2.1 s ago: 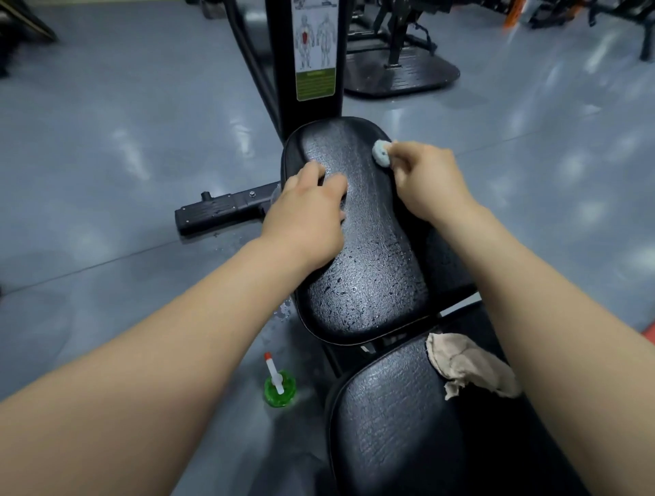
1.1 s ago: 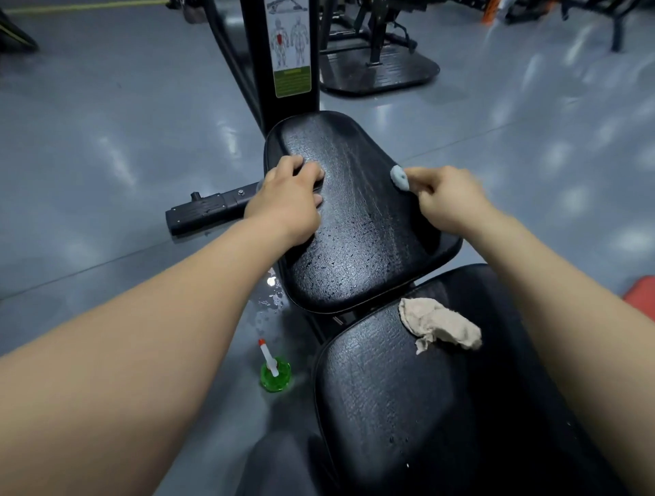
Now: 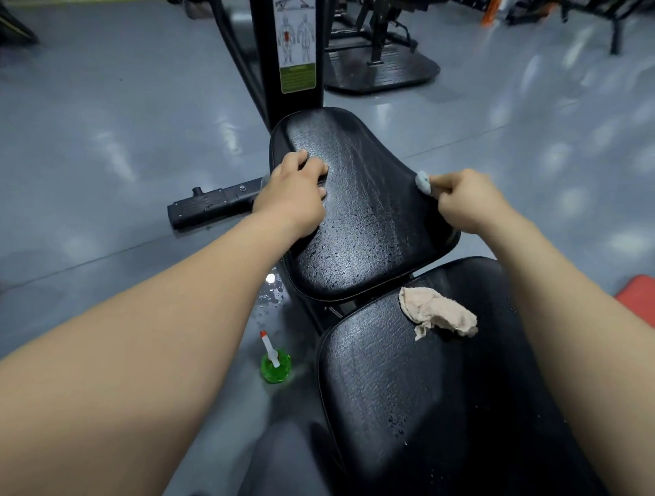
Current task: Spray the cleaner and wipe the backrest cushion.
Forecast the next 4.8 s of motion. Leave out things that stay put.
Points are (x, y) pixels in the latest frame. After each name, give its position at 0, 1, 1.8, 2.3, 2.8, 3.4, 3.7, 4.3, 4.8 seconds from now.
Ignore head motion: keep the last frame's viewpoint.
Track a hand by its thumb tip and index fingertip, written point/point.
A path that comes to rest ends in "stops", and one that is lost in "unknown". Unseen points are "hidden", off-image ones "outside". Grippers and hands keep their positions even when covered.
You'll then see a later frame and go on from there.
light blue cloth: (424, 183) (447, 201) (426, 227) (428, 211) (414, 191) (390, 192) (377, 219) (358, 198) (342, 204)
right hand: (436, 193)/(420, 186) (465, 216)/(446, 205) (430, 229)/(435, 218) (441, 208)/(433, 209) (423, 192)/(418, 173) (397, 192)/(390, 187) (389, 223)/(373, 219) (366, 197)/(349, 197) (355, 199)/(334, 200)

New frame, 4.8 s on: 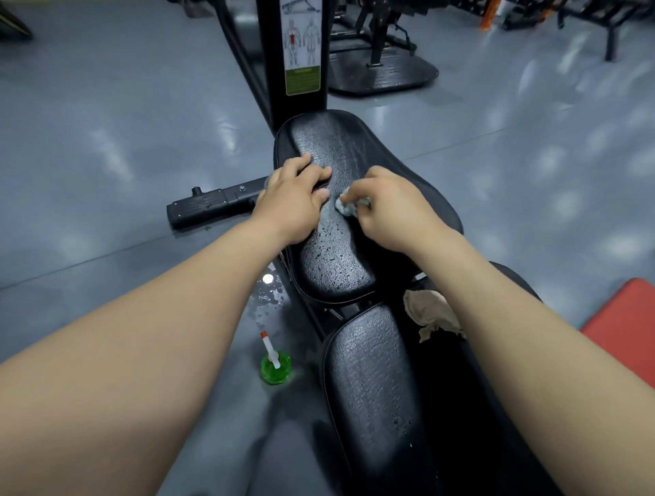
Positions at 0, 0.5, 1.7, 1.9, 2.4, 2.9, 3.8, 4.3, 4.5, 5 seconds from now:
light blue cloth: (348, 207) (332, 212) (301, 233) (294, 170) (297, 196) (277, 229) (285, 262) (318, 289) (331, 276) (319, 278)
left hand: (324, 187)/(326, 168) (322, 188)/(327, 168) (253, 228)/(279, 209) (250, 239)/(276, 221) (260, 254)/(282, 230) (253, 245)/(266, 226) (261, 248)/(282, 227) (273, 246)/(283, 230) (287, 246)/(286, 227) (308, 251)/(295, 215)
right hand: (360, 202)/(340, 203) (345, 211)/(329, 212) (315, 231)/(297, 231) (309, 167)/(292, 168) (319, 196)/(297, 193) (287, 224)/(273, 230) (305, 258)/(283, 266) (346, 292)/(333, 308) (342, 297)/(345, 297) (322, 290)/(322, 285)

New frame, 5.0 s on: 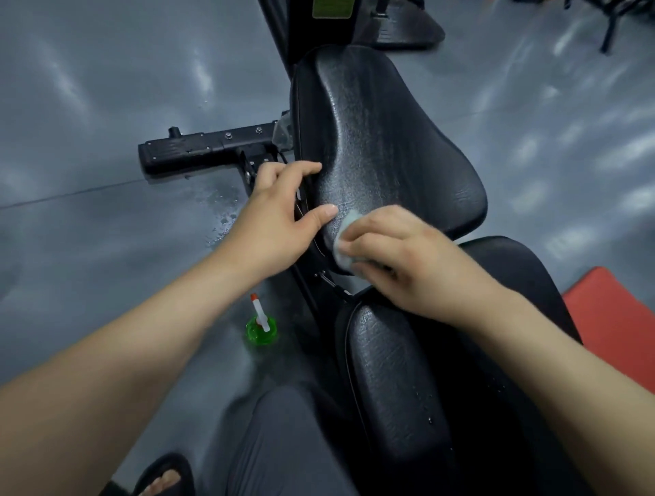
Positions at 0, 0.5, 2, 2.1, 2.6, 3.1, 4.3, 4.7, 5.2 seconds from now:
light blue cloth: (347, 240) (365, 258) (427, 228) (451, 217) (462, 195) (466, 182) (419, 182) (429, 189) (429, 189)
left hand: (332, 209)/(320, 166) (331, 206)/(341, 173) (372, 214)/(370, 194) (372, 215)/(370, 194) (372, 216)/(369, 195) (370, 214)/(368, 196) (302, 225)/(319, 199) (177, 255)/(182, 259) (109, 244)/(112, 256)
right hand: (351, 255)/(349, 249) (371, 265)/(372, 271) (444, 249)/(443, 254) (471, 237)/(466, 235) (477, 208)/(467, 206) (478, 180)/(475, 181) (414, 193)/(424, 172) (274, 233)/(269, 221) (242, 319)/(257, 306)

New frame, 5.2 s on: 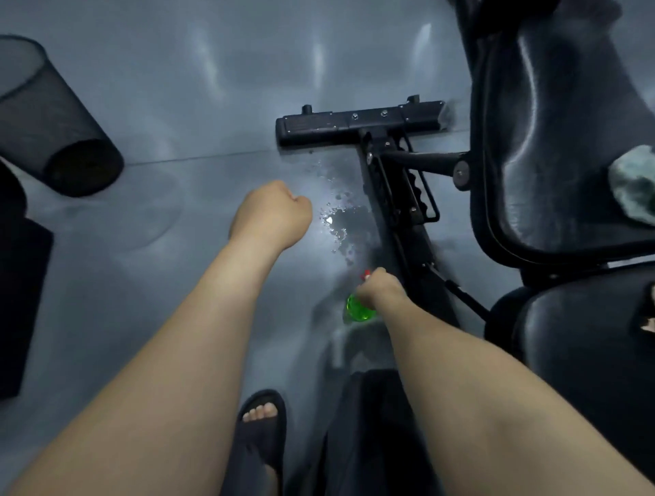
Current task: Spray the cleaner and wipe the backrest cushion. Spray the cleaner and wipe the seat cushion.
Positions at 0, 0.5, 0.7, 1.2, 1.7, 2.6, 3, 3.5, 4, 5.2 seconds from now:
beige cloth: (650, 312) (650, 312) (650, 312) (650, 312) (650, 312) outside outside (618, 341) (547, 312) outside
green spray bottle: (361, 302) (358, 299) (355, 308) (390, 367) outside outside outside outside outside outside
left hand: (291, 197)/(289, 208) (313, 231)/(310, 238) (328, 259)/(331, 262) (379, 277)/(390, 263) outside outside outside outside (598, 313)/(626, 318) outside
right hand: (361, 291)/(373, 283) (363, 289)/(368, 298) (358, 292)/(362, 304) (444, 318)/(444, 346) outside outside outside outside outside outside

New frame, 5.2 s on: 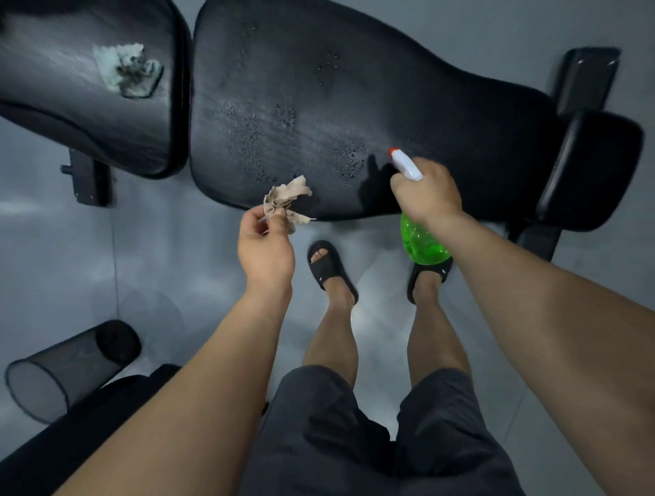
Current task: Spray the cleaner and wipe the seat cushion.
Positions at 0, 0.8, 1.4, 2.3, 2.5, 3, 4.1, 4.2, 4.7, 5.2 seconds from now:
beige cloth: (287, 200) (378, 174) (451, 175) (589, 250) (578, 250) (601, 240) (314, 174) (286, 188) (243, 192) (251, 160)
green spray bottle: (422, 225) (488, 253) (522, 259) (577, 280) (565, 274) (560, 275) stops
left hand: (274, 210)/(278, 210) (367, 180)/(371, 179) (444, 177)/(447, 179) (606, 238)/(581, 248) (594, 242)/(570, 250) (586, 249)/(589, 247) (288, 193)/(299, 194) (264, 207)/(264, 202) (219, 227)/(206, 203) (212, 168)/(207, 162)
right hand: (403, 177)/(405, 187) (476, 209)/(478, 215) (548, 206)/(541, 211) (595, 290)/(590, 289) (584, 279)/(581, 281) (603, 258)/(580, 261) (324, 171)/(323, 170) (309, 179)/(302, 172) (270, 159)/(265, 167) (277, 157)/(261, 111)

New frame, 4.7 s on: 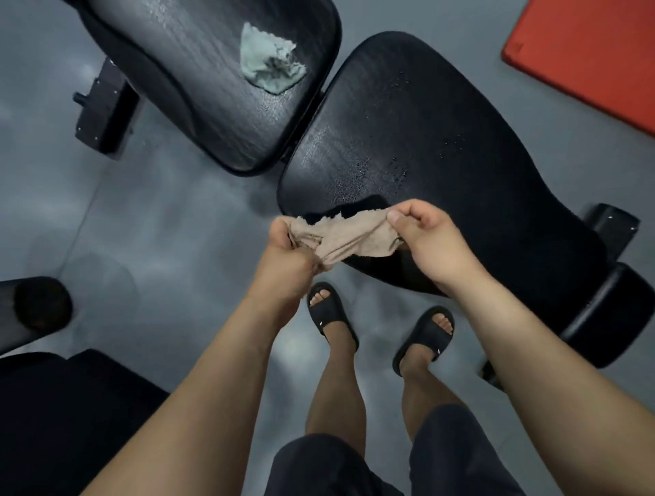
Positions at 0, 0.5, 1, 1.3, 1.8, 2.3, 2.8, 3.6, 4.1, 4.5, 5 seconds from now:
beige cloth: (346, 235) (373, 209) (372, 190) (417, 167) (425, 60) (379, 67) (395, 79) (360, 69) (364, 124) (372, 78) (325, 129)
left hand: (306, 262)/(309, 234) (333, 202)/(326, 192) (346, 199)/(346, 155) (277, 188)/(281, 188) (271, 182)/(275, 198) (270, 189)/(276, 201) (271, 188)/(274, 200) (272, 187)/(270, 196) (274, 190)/(263, 193) (296, 204)/(280, 206) (294, 203)/(279, 206)
right hand: (389, 214)/(383, 220) (402, 217)/(408, 169) (378, 204)/(376, 200) (418, 172)/(428, 175) (423, 63)/(432, 37) (386, 64)/(378, 33) (395, 99)/(385, 67) (368, 74)/(356, 53) (371, 140)/(351, 123) (374, 83)/(364, 73) (337, 141)/(319, 125)

